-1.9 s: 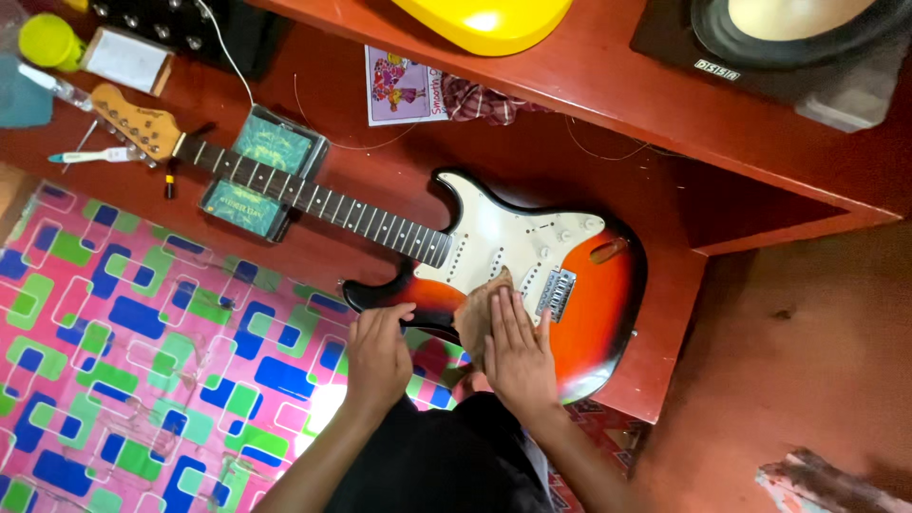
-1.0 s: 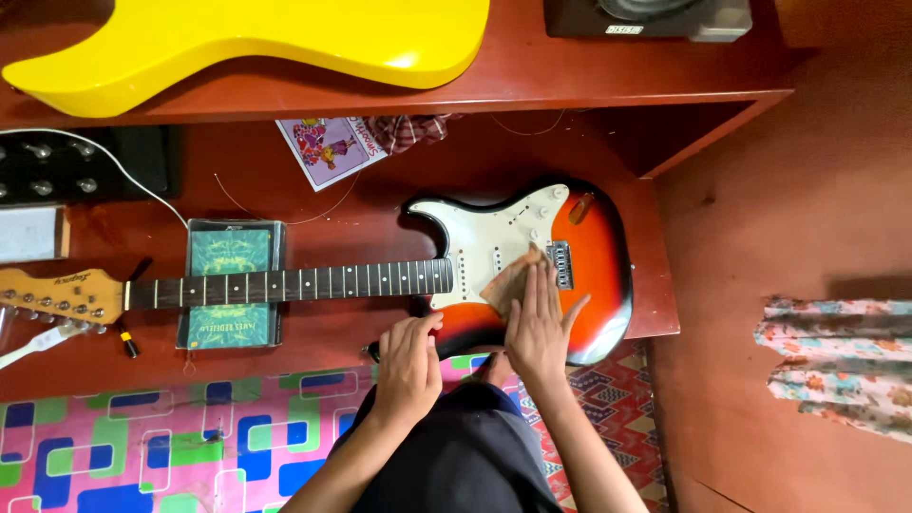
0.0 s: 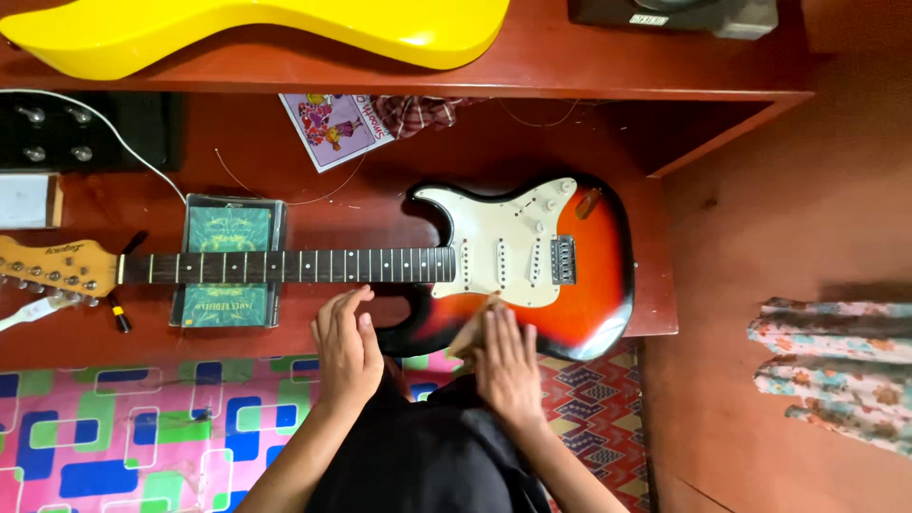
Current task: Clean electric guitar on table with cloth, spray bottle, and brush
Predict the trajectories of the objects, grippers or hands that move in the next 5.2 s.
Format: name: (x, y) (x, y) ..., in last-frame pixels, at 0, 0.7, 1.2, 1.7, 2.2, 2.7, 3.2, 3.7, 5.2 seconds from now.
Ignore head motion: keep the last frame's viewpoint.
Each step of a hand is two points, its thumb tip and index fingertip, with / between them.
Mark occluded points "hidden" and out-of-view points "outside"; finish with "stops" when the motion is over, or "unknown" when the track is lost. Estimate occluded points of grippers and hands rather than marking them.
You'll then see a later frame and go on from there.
brown cleaning cloth: (476, 328) (485, 280) (427, 337) (439, 240) (476, 217) (491, 249) (522, 233) (532, 237) (563, 202)
left hand: (362, 315)/(368, 290) (400, 331)/(392, 303) (404, 336)/(396, 309) (401, 332)/(396, 303) (402, 332)/(404, 303) (477, 235)/(467, 217) (507, 223)/(502, 212) (525, 240)/(517, 225) (550, 201)/(547, 197)
right hand: (465, 354)/(475, 316) (485, 290)/(493, 244) (438, 340)/(419, 305) (446, 238)/(456, 196) (479, 232)/(493, 191) (495, 238)/(492, 226) (529, 217)/(533, 217) (539, 236)/(533, 232) (568, 194)/(570, 190)

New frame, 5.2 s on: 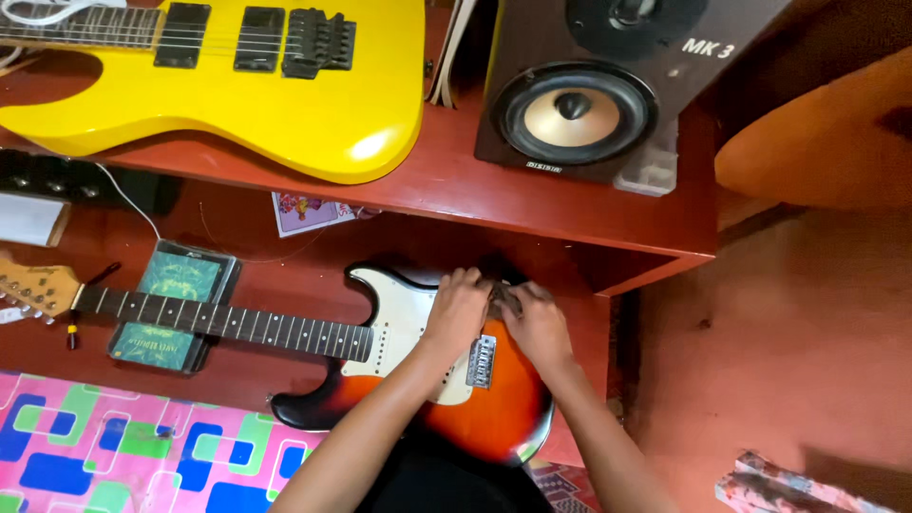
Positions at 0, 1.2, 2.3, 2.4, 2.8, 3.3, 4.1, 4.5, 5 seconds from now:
brown cleaning cloth: (497, 298) (454, 367) (413, 347) (402, 361) (298, 390) (294, 383) (299, 405) (346, 421) (369, 421)
left hand: (486, 294)/(485, 290) (432, 398)/(445, 358) (345, 385)/(358, 362) (337, 385)/(348, 367) (294, 365)/(294, 361) (273, 385)/(280, 385) (290, 422)/(301, 422) (319, 437)/(348, 426) (310, 429)/(313, 444)
right hand: (501, 292)/(506, 288) (456, 396)/(460, 357) (369, 375)/(374, 329) (357, 390)/(365, 346) (299, 392)/(309, 368) (254, 404)/(265, 372) (294, 466)/(280, 424) (313, 457)/(344, 425) (334, 426)/(380, 412)

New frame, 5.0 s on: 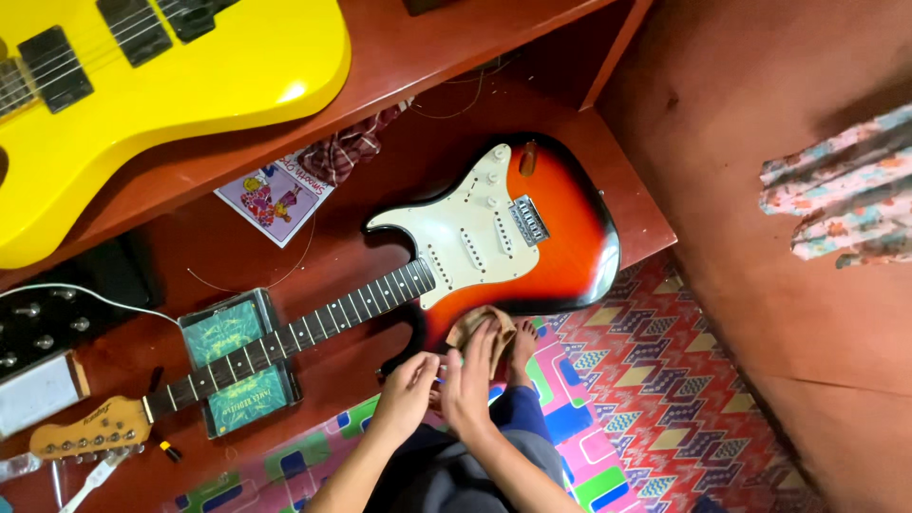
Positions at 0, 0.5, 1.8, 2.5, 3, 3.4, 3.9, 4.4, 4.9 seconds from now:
brown cleaning cloth: (479, 329) (606, 281) (600, 208) (536, 154) (468, 160) (445, 181) (344, 247) (362, 235) (398, 233)
left hand: (440, 361)/(450, 373) (435, 354)/(450, 360) (425, 337)/(446, 350) (426, 341)/(444, 353) (431, 346)/(447, 356) (421, 349)/(437, 348) (408, 359)/(429, 353) (403, 365)/(423, 353) (401, 353)/(419, 345)
right hand: (456, 351)/(482, 319) (596, 301)/(625, 286) (604, 188)/(597, 184) (548, 129)/(537, 124) (458, 155)/(471, 164) (436, 189)/(446, 209) (357, 261)/(380, 252) (405, 260)/(385, 254) (417, 255)/(399, 258)

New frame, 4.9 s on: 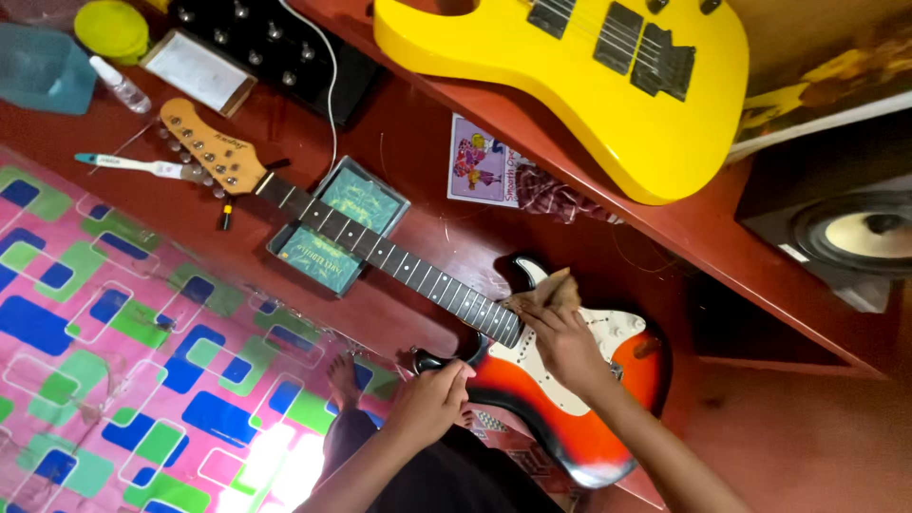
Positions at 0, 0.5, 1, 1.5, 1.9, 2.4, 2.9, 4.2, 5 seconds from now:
brown cleaning cloth: (546, 296) (541, 295) (508, 263) (536, 283) (502, 254) (516, 274) (555, 317) (446, 347) (431, 377)
left hand: (464, 369)/(473, 376) (478, 285)/(474, 281) (466, 267)/(474, 257) (443, 295)/(465, 280) (436, 292)/(458, 283) (438, 289)/(459, 281) (454, 297)/(467, 282) (416, 350)/(431, 334) (414, 402)/(415, 402)
right hand: (539, 323)/(524, 308) (545, 327)/(533, 312) (517, 289)/(513, 277) (535, 319)/(532, 309) (519, 291)/(507, 273) (532, 330)/(517, 317) (526, 347)/(528, 319) (387, 366)/(394, 350) (423, 395)/(423, 411)

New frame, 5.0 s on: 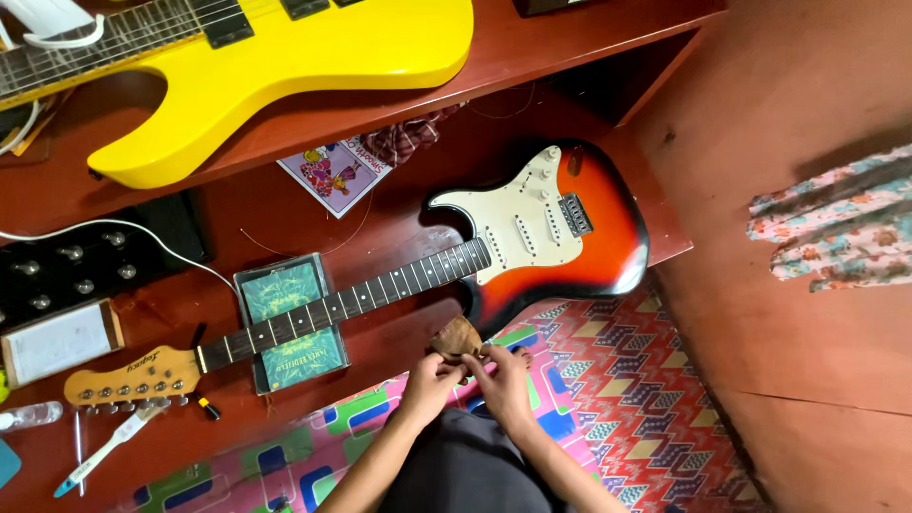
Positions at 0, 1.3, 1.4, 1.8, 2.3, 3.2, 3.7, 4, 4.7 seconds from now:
brown cleaning cloth: (456, 339) (591, 184) (583, 176) (612, 207) (598, 260) (620, 246) (574, 267) (575, 196) (571, 191)
left hand: (464, 366)/(465, 366) (633, 240)/(615, 206) (624, 223)/(609, 198) (645, 254)/(646, 216) (644, 308)/(620, 271) (645, 288)/(629, 255) (595, 294)/(576, 266) (589, 231)/(586, 211) (553, 214)/(547, 191)
right hand: (463, 356)/(475, 366) (612, 205)/(600, 177) (608, 202)/(591, 170) (641, 212)/(622, 192) (627, 275)/(597, 254) (631, 257)/(617, 228) (599, 276)/(575, 248) (596, 210)/(583, 203) (568, 204)/(560, 192)

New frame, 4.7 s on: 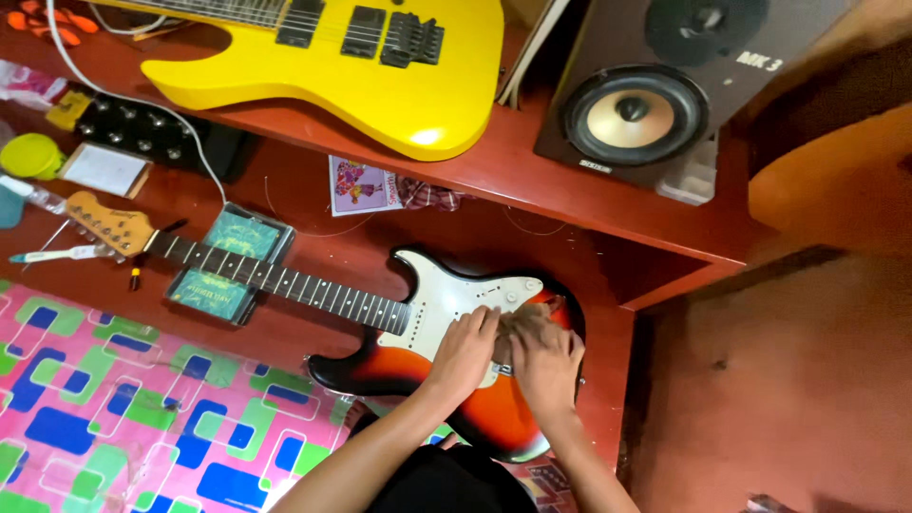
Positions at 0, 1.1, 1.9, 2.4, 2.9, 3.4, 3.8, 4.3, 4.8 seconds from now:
brown cleaning cloth: (519, 328) (418, 298) (399, 312) (412, 302) (396, 306) (393, 313) (443, 293) (473, 305) (439, 344)
left hand: (490, 336)/(499, 312) (372, 330)/(377, 316) (238, 512)/outside (376, 341)/(388, 310) (384, 347)/(392, 308) (386, 360)/(387, 314) (427, 345)/(427, 307) (465, 349)/(470, 315) (420, 394)/(429, 366)
right hand: (506, 336)/(510, 321) (381, 336)/(393, 304) (373, 332)/(396, 304) (393, 339)/(404, 313) (410, 325)/(397, 310) (406, 330)/(386, 308) (443, 316)/(447, 288) (465, 347)/(470, 319) (428, 393)/(434, 353)

